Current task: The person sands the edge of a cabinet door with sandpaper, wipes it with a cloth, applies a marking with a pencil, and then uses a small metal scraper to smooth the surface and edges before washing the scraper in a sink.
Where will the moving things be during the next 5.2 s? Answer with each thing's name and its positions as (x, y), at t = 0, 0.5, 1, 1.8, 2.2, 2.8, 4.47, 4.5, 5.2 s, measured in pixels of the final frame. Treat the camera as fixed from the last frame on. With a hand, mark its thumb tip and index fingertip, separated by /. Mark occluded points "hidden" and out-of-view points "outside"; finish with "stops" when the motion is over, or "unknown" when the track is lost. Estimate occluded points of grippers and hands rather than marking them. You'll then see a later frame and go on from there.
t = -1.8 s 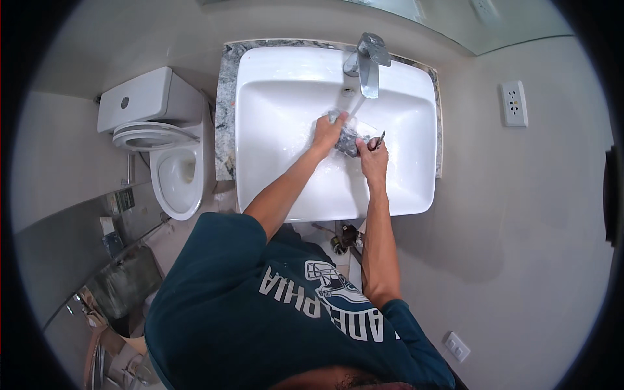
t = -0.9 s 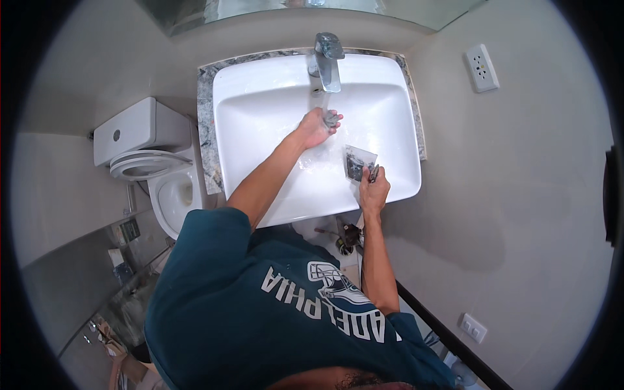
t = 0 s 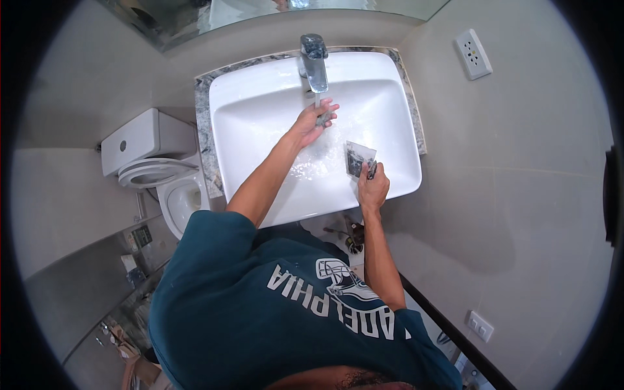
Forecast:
small metal scraper: (359, 159) (354, 157) (358, 157) (359, 160) (355, 157) (261, 132) (370, 238) (368, 235) (365, 234)
folded dark sandpaper: (371, 170) (366, 165) (369, 166) (370, 168) (372, 165) (446, 124) (382, 217) (379, 215) (375, 200)
left hand: (326, 103)/(332, 100) (318, 101)/(319, 102) (313, 100)/(317, 106) (302, 81)/(303, 54) (305, 103)/(313, 82) (251, 141)/(252, 144) (368, 220)/(372, 223) (367, 218)/(373, 220) (366, 217)/(366, 225)
right hand: (364, 163)/(370, 171) (363, 162)/(369, 170) (363, 162)/(369, 169) (362, 167)/(369, 169) (363, 161)/(369, 167) (436, 123)/(422, 101) (386, 226)/(382, 215) (387, 224)/(379, 214) (391, 213)/(374, 205)

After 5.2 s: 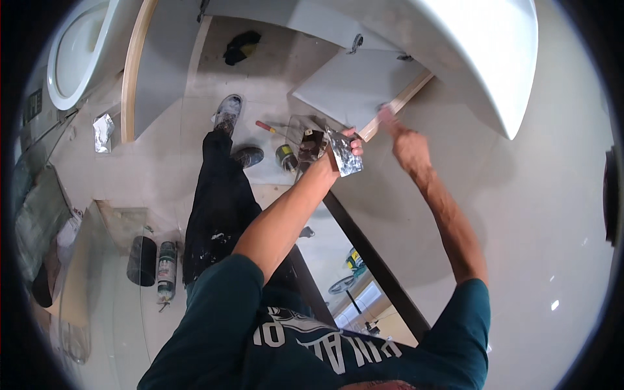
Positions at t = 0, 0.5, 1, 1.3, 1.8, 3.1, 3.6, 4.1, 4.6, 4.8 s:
folded dark sandpaper: (384, 111) (372, 124) (369, 128) (377, 117) (364, 129) (407, 89) (408, 91) (408, 91) (408, 88) (386, 98)
left hand: (355, 129)/(352, 141) (354, 131)/(349, 141) (350, 129)/(351, 142) (340, 123)/(352, 140) (338, 118)/(350, 142) (354, 118)/(352, 127) stops
right hand: (397, 142)/(380, 117) (398, 144)/(379, 117) (399, 146)/(379, 121) (391, 156)/(369, 133) (386, 155)/(367, 131) (416, 117)/(397, 93) (415, 122)/(394, 98) (412, 123)/(395, 97) (411, 121)/(396, 98) (400, 127)/(385, 103)

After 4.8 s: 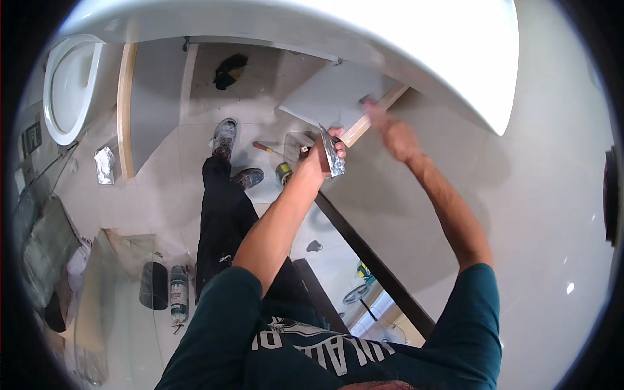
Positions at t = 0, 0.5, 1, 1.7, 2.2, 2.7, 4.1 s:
folded dark sandpaper: (368, 102) (389, 108) (387, 101) (386, 94) (357, 121) (400, 83) hidden
right hand: (384, 129)/(367, 108) (391, 117)/(390, 107) (392, 114)/(386, 99) (401, 111)/(388, 94) (390, 131)/(366, 117) (397, 91)/(395, 86) (426, 88)/(424, 76)

